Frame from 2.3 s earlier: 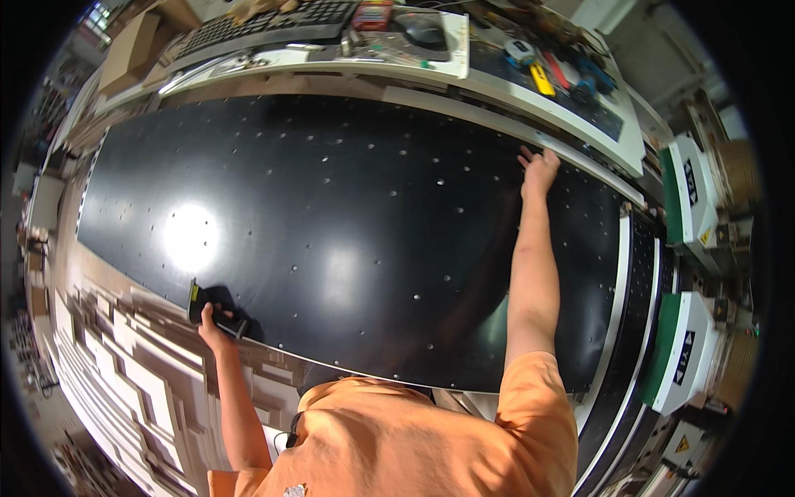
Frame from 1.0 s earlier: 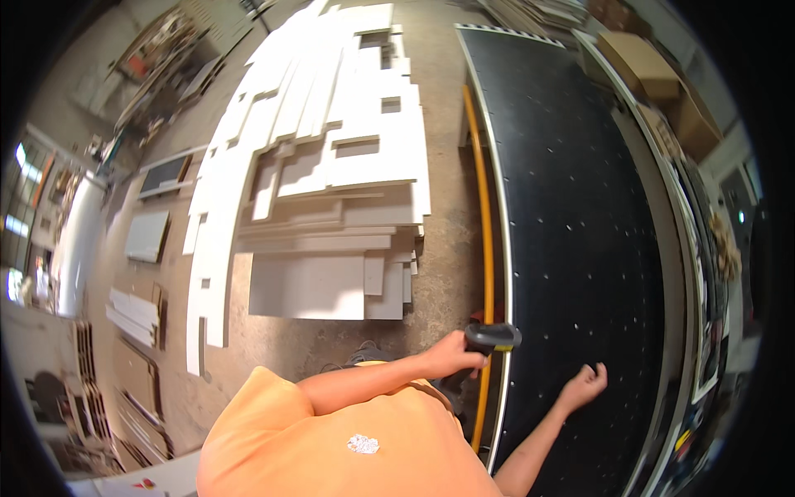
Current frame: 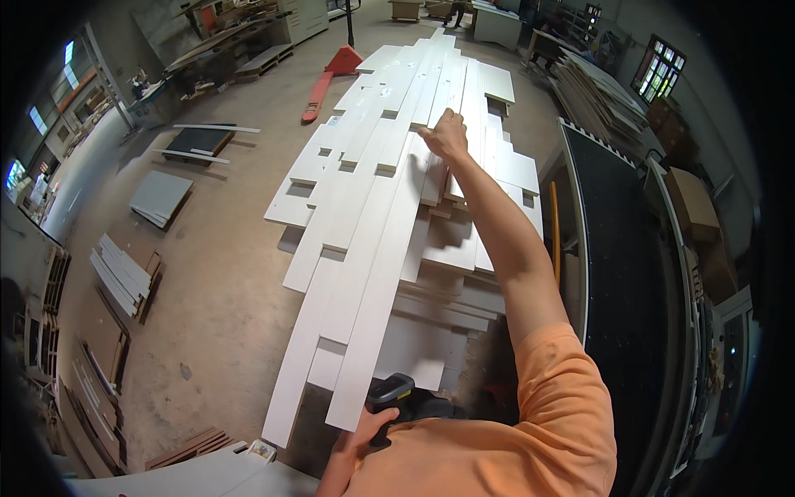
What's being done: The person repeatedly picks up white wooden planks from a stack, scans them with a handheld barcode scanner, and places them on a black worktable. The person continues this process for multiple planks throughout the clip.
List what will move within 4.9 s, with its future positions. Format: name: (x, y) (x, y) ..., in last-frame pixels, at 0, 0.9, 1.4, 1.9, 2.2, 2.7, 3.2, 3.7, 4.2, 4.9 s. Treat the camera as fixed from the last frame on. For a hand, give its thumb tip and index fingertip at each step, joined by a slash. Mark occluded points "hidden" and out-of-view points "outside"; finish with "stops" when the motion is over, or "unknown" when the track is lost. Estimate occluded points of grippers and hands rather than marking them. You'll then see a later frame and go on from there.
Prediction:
black handheld barcode scanner: (388, 398) (386, 385) (394, 371) (396, 396) (408, 384) (462, 370) (537, 439) (557, 448) (537, 410) (519, 393)
short white plank: (455, 99) (443, 96) (451, 121) (451, 126) (469, 173) (535, 361) (585, 457) (584, 472) (593, 463) (598, 455)
medium white plank: (442, 99) (429, 93) (437, 120) (437, 121) (452, 166) (513, 350) (585, 435) (585, 453) (592, 443) (593, 441)
long white plank: (431, 124) (414, 116) (418, 141) (422, 142) (437, 190) (498, 384) (561, 448) (568, 463) (573, 465) (577, 463)
left hand: (397, 412)/(394, 397) (396, 398)/(390, 386) (402, 382)/(401, 375) (405, 408)/(406, 407) (412, 395)/(418, 402) (464, 364)/(477, 364) (545, 430)/(560, 432) (556, 456)/(550, 460) (537, 423)/(531, 421) (519, 406)/(512, 411)
right hand: (420, 132)/(448, 116) (388, 120)/(430, 103) (405, 160)/(441, 141) (415, 156)/(460, 135) (429, 213)/(478, 185) (490, 427)/(544, 377) outside/(562, 483) outside/(568, 493) (575, 452)/(595, 446) (605, 426)/(614, 427)

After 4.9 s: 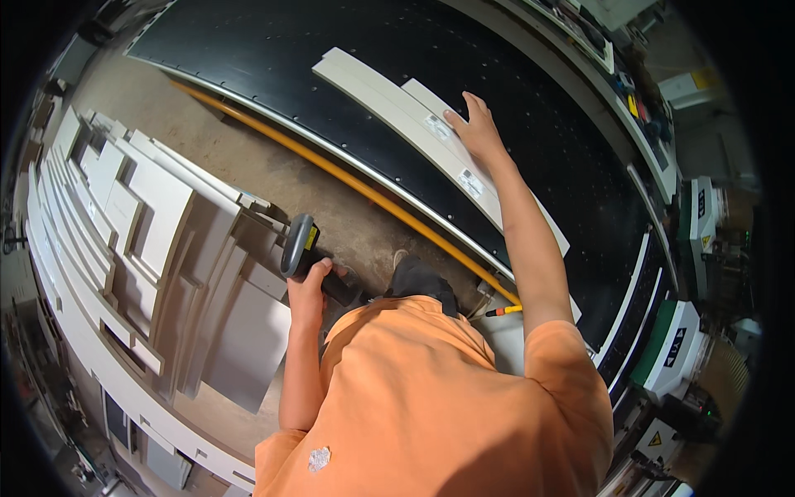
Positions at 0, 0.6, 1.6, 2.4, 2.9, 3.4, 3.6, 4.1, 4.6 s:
black handheld barcode scanner: (306, 253) (448, 189) (457, 199) (473, 211) (458, 208) (435, 187) (426, 170) (414, 145) (413, 146)
white plank with drilled holes: hidden hidden (603, 126) (550, 150) (513, 164) (509, 156) (511, 163) stops
short white plank: (487, 147) (494, 172) stops
medium white plank: (457, 147) (468, 167) (468, 167) (468, 167) (468, 167) (473, 148) (477, 146) stops
left hand: (322, 261)/(329, 266) (448, 215)/(434, 208) (461, 220)/(445, 223) (478, 233)/(460, 231) (459, 234)/(442, 233) (439, 213)/(416, 215) (429, 196)/(412, 200) (414, 170)/(396, 169) (414, 175)/(397, 178)
right hand: (453, 116)/(466, 101) (559, 212)/(562, 199) (566, 149)/(581, 139) (555, 173)/(566, 161) (508, 213)/(529, 176) (520, 195)/(531, 168) (524, 191)/(534, 166) (518, 194)/(530, 172) (496, 204)/(501, 181)

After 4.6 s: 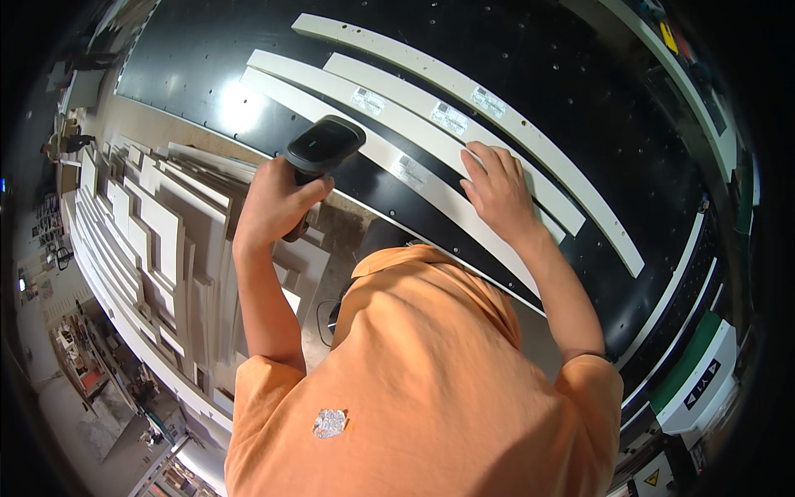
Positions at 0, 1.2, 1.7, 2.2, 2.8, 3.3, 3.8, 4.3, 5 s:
black handheld barcode scanner: (322, 149) (322, 179) (308, 172) (292, 165) (298, 171) (307, 170) (359, 236) (354, 410) outside
white plank with drilled holes: (496, 108) (496, 108) (496, 108) (496, 108) (496, 108) (496, 108) (492, 111) (310, 240) (319, 457)
short white plank: (462, 125) (462, 125) (462, 125) (462, 125) (462, 125) (462, 125) (463, 122) (281, 256) (329, 477)
medium white plank: (416, 128) (437, 141) (599, 98) (668, 107) (673, 112) (673, 112) hidden hidden hidden
left hand: (323, 185)/(312, 188) (335, 196)/(342, 182) (308, 168)/(326, 171) (287, 162)/(305, 166) (291, 165)/(308, 167) (305, 166)/(325, 171) (373, 245)/(378, 245) (375, 422)/(368, 411) outside/(323, 494)
right hand: (469, 183)/(468, 155) (458, 184)/(465, 157) (631, 155)/(634, 137) (650, 106)/(663, 119) (663, 130)/(662, 132) (643, 131)/(660, 127) (541, 216)/(565, 170) (413, 402)/(398, 329) (334, 472)/(307, 471)

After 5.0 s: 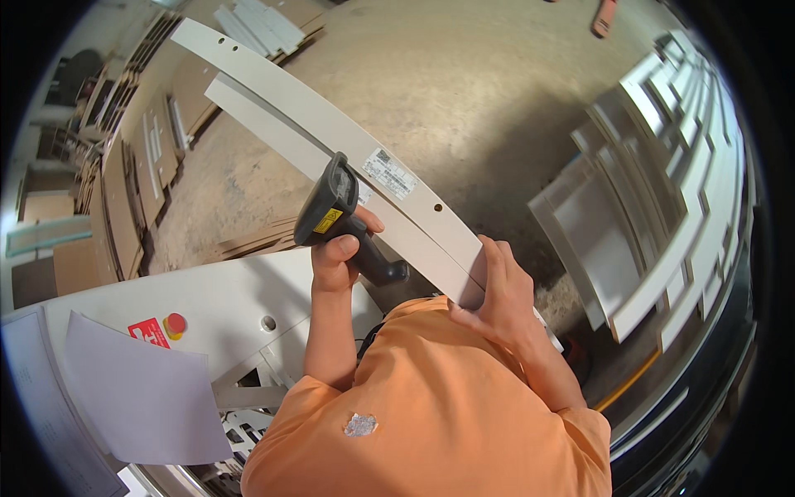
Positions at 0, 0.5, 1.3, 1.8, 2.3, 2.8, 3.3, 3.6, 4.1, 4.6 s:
black handheld barcode scanner: (335, 211) (232, 73) (225, 23) (213, 23) outside outside outside outside outside outside
white plank with drilled holes: (400, 184) (329, 98) (311, 32) (331, 21) (286, 24) (290, 15) (294, 8) stops
short white plank: (354, 193) (274, 76) (245, 25) (234, 13) (255, 16) outside outside outside outside outside
left hand: (349, 242)/(369, 220) (237, 76)/(260, 78) (230, 21)/(234, 22) (216, 21)/(220, 22) outside outside outside outside outside outside
right hand: (457, 300)/(481, 235) (378, 112)/(375, 63) (308, 14)/(320, 13) (322, 9)/(327, 4) (286, 19)/(289, 20) outside outside outside outside outside

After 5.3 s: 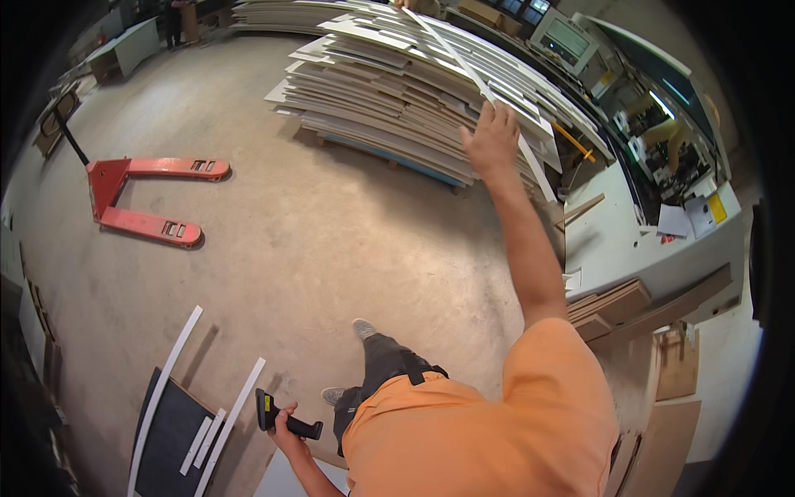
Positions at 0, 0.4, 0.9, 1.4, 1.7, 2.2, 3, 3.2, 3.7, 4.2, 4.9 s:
black handheld barcode scanner: (273, 415) (341, 297) (427, 132) (406, 271) (364, 355) (328, 454) (438, 463) (496, 463) (547, 431) (445, 485) (341, 444)
extra-long white plank: (478, 84) (484, 105) (449, 138) (344, 283) (311, 357) (296, 451) (389, 478) outside outside stops
left hand: (280, 410)/(280, 406) (355, 301)/(353, 301) (442, 145)/(441, 147) (428, 273)/(418, 272) (389, 344)/(377, 343) (332, 445)/(333, 439) (439, 458)/(437, 449) (496, 459)/(493, 450) (543, 431)/(542, 426) (447, 479)/(450, 473) (335, 437)/(340, 434)
right hand: (457, 133)/(482, 110) (497, 169)/(503, 166) (545, 283)/(549, 268) (517, 225)/(510, 216) (466, 197)/(459, 190) (434, 196)/(414, 186) (453, 393)/(432, 388) (464, 443)/(445, 439) (475, 419)/(463, 421) (373, 383)/(364, 373) (237, 399)/(231, 397)

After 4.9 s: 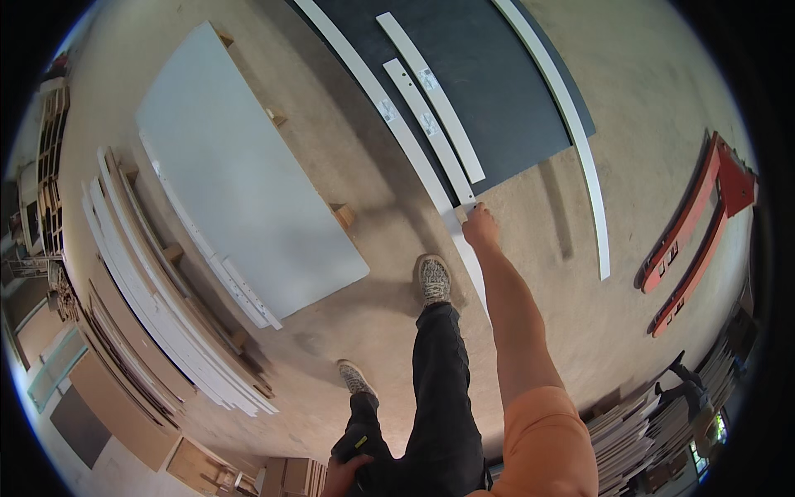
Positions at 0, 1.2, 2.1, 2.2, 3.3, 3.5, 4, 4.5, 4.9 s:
black handheld barcode scanner: (353, 447) (367, 451) (357, 477) outside outside outside outside outside outside
short white strip with holes: (434, 132) (385, 33) (149, 20) (149, 20) hidden hidden hidden hidden hidden
left hand: (368, 459)/(365, 446) (382, 459)/(378, 445) outside/(361, 480) outside outside outside outside outside outside
right hand: (472, 221)/(479, 210) (449, 156)/(459, 132) (479, 395)/(488, 388) (470, 437)/(472, 432) outside outside outside outside outside

